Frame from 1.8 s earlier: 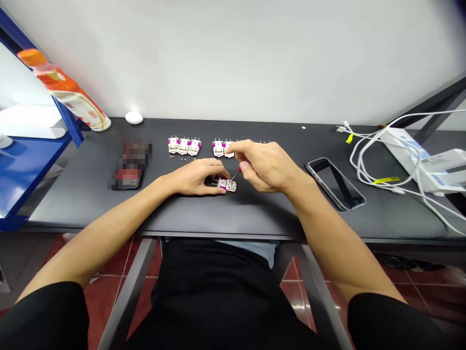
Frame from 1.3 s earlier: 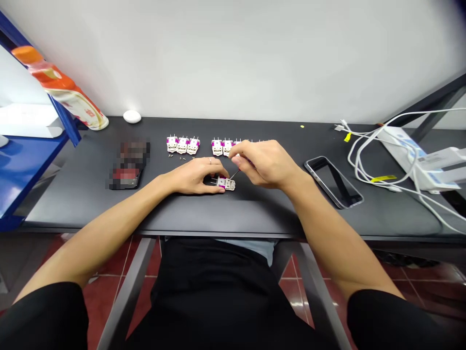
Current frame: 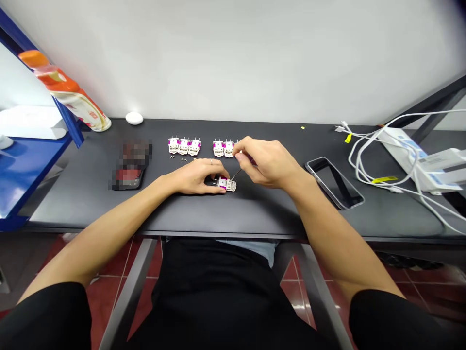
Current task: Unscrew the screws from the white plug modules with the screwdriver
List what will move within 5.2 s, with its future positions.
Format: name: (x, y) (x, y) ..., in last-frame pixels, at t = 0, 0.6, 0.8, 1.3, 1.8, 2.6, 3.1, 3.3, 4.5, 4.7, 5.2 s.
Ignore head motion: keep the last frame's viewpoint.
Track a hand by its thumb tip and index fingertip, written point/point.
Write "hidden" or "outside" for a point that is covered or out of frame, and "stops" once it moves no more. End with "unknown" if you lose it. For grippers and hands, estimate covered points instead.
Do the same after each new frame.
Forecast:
left hand: (226, 192)/(228, 182) (227, 186)/(226, 177) (226, 186)/(226, 177) (226, 189)/(226, 178) (225, 185)/(226, 177) (225, 186)/(226, 176) (225, 186)/(226, 176) (225, 182)/(226, 174) stops

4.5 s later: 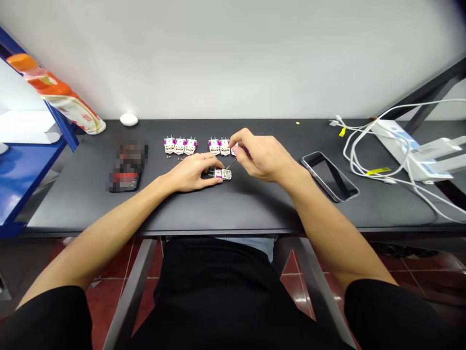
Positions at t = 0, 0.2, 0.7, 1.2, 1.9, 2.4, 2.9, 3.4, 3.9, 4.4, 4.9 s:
small red-handled screwdriver: (236, 159) (237, 159) (235, 161) (236, 159) (237, 158) (237, 160) (239, 162) (237, 164) (234, 169) stops
right hand: (236, 151)/(228, 147) (237, 155)/(226, 150) (236, 154)/(228, 150) (236, 152)/(230, 150) (239, 156)/(226, 150) (240, 150)/(229, 150) (241, 151)/(230, 150) (237, 153)/(226, 153) (228, 160)/(224, 163) (229, 157)/(220, 158) (226, 156)/(226, 160)

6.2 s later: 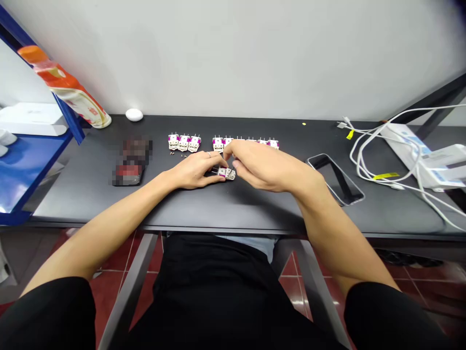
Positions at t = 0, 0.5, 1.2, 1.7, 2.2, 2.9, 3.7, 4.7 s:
right hand: (236, 163)/(227, 166) (237, 158)/(225, 155) (242, 154)/(232, 154) (242, 157)/(231, 157) (244, 158)/(231, 156) (240, 153)/(234, 155) (239, 154)/(234, 154) (240, 155)/(231, 152)

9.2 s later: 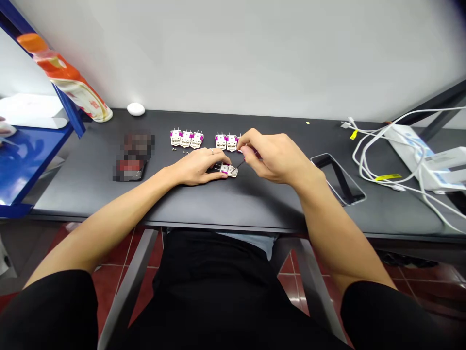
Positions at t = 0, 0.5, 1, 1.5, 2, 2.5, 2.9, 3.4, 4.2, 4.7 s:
left hand: (226, 176)/(227, 168) (226, 176)/(227, 168) (228, 168)/(224, 166) (217, 157)/(211, 157) (217, 157)/(217, 155) (226, 175)/(225, 164) stops
right hand: (245, 151)/(237, 149) (247, 150)/(235, 145) (246, 145)/(237, 139) (247, 147)/(234, 141) (246, 145)/(236, 140) (248, 146)/(237, 140) (248, 147)/(236, 140) (249, 149)/(236, 141) (247, 151)/(233, 146) (246, 148)/(237, 142)

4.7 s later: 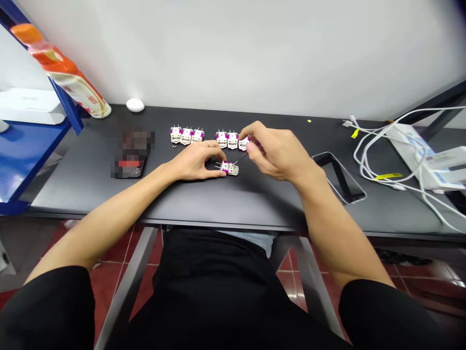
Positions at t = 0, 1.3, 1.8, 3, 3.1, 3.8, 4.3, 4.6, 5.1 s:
left hand: (225, 174)/(223, 164) (226, 174)/(223, 164) (225, 173)/(222, 164) (223, 159)/(221, 161) (217, 158)/(214, 159) (211, 156)/(215, 156) (213, 155)/(214, 158) (209, 150)/(208, 154) (225, 177)/(228, 162)
right hand: (248, 145)/(239, 139) (251, 144)/(239, 140) (252, 144)/(240, 141) (253, 142)/(239, 140) (253, 142)/(239, 140) (254, 145)/(239, 144) (252, 146)/(239, 144) (252, 146)/(239, 144) (255, 139)/(244, 136)

